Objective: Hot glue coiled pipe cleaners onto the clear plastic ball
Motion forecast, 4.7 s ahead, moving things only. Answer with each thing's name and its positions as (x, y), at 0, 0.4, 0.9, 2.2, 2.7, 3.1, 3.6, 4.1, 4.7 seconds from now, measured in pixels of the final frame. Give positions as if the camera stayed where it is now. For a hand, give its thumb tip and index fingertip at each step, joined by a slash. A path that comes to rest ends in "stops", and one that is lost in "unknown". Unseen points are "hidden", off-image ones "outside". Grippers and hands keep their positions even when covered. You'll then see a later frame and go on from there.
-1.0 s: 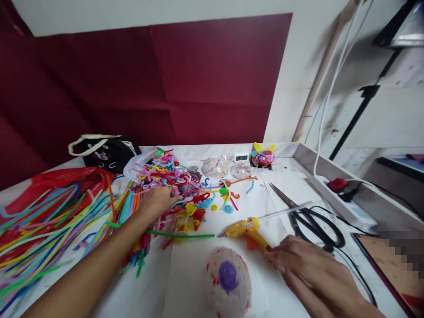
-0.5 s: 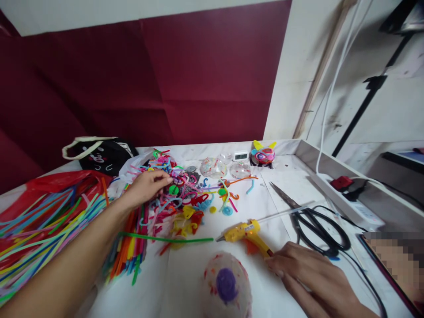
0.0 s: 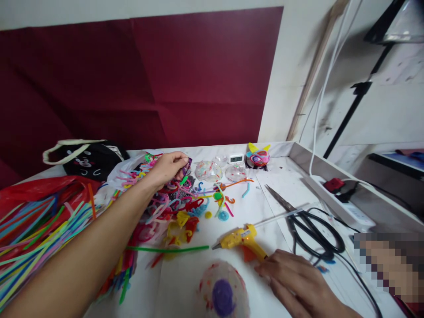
green coiled pipe cleaner: (184, 179) (195, 181) (201, 192) (218, 191) (221, 193) (231, 205) (239, 204) (244, 208) (245, 211)
left hand: (192, 161)/(191, 160) (201, 161)/(201, 166) (192, 164)/(191, 169) (210, 199)/(216, 192) (214, 198)/(214, 201) (224, 206)/(226, 210) (237, 212)/(238, 214) (240, 217)/(241, 224) (239, 219)/(242, 226)
right hand: (278, 287)/(261, 278) (222, 222)/(220, 203) (188, 199)/(185, 195) (211, 193)/(208, 195) (215, 198)/(219, 197) (227, 201)/(226, 200) (245, 214)/(242, 201) (249, 220)/(248, 208) (249, 220)/(247, 215)

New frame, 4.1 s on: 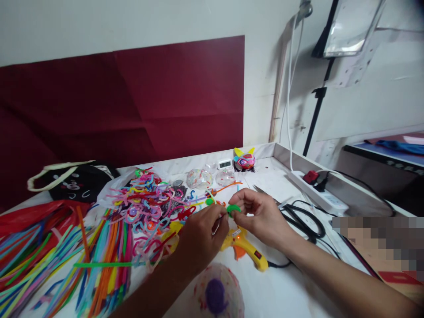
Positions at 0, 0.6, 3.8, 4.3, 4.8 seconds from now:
green coiled pipe cleaner: (233, 209) (234, 212) (201, 232) stops
short black pipe cleaner: hidden hidden (211, 213) (200, 201) (200, 216)
left hand: (225, 217)/(226, 223) (224, 218)/(228, 225) (204, 194)/(203, 193) (196, 189)/(195, 190) (193, 203)/(195, 200)

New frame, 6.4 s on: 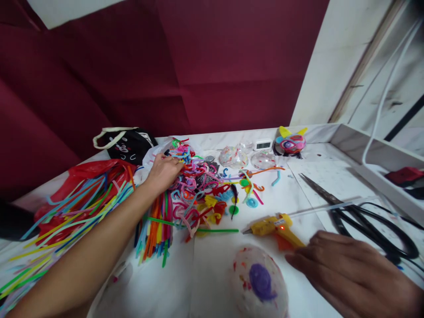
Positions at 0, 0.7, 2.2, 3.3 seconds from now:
left hand: (184, 172)/(184, 164) (184, 191)/(184, 185) (193, 200)/(196, 193) (202, 191)/(202, 183)
right hand: (319, 274)/(287, 261) (197, 174)/(195, 167) unknown

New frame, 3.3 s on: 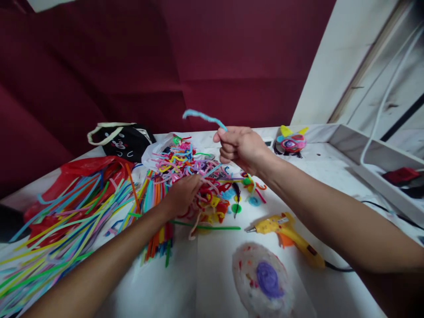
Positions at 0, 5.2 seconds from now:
long light blue pipe cleaner: (207, 117) (293, 231)
left hand: (204, 189)/(204, 181) (199, 229)/(197, 219)
right hand: (217, 130)/(218, 140) outside

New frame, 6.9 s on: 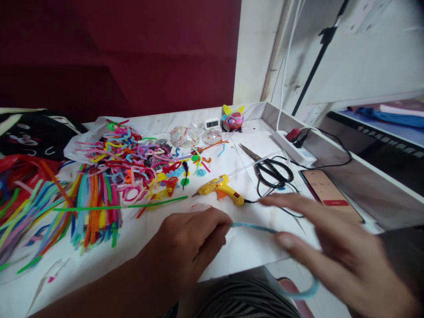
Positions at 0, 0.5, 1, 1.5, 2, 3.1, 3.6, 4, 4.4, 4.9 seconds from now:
long light blue pipe cleaner: (273, 231) (243, 218) (237, 243) (240, 224) (236, 223) (262, 220) (234, 172) (229, 171) (227, 159) (232, 157)
clear plastic ball with purple coil: (201, 208) (201, 208) (201, 208) (200, 227) (203, 225) (198, 223) stops
left hand: (225, 228)/(229, 232) (230, 219)/(234, 218) (229, 242)/(228, 258) (205, 238)/(189, 205) (206, 250)/(203, 204) (208, 191)/(210, 196) (194, 175)/(194, 181) (194, 176)/(194, 181) (201, 168)/(197, 165) (197, 179)/(194, 174)
right hand: (288, 233)/(276, 201) (252, 224)/(251, 233) (253, 249)/(242, 247) (248, 227)/(243, 227) (243, 225)/(236, 225) (217, 196)/(221, 199) (245, 172)/(244, 173) (241, 174)/(237, 172) (239, 158)/(233, 158) (218, 151)/(215, 153)

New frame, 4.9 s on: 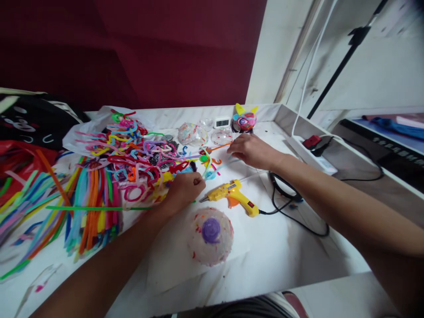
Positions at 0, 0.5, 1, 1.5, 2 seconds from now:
yellow hot glue gun: (233, 192) (232, 191) (247, 183) (286, 188) (290, 243)
left hand: (206, 181)/(203, 175) (204, 193)/(203, 193) (220, 266)/(210, 211) (213, 258)/(211, 212) (214, 257)/(216, 216)
right hand: (233, 153)/(228, 154) (239, 207)/(244, 202) (253, 196)/(254, 198) (297, 222)/(292, 194) (288, 255)/(282, 238)

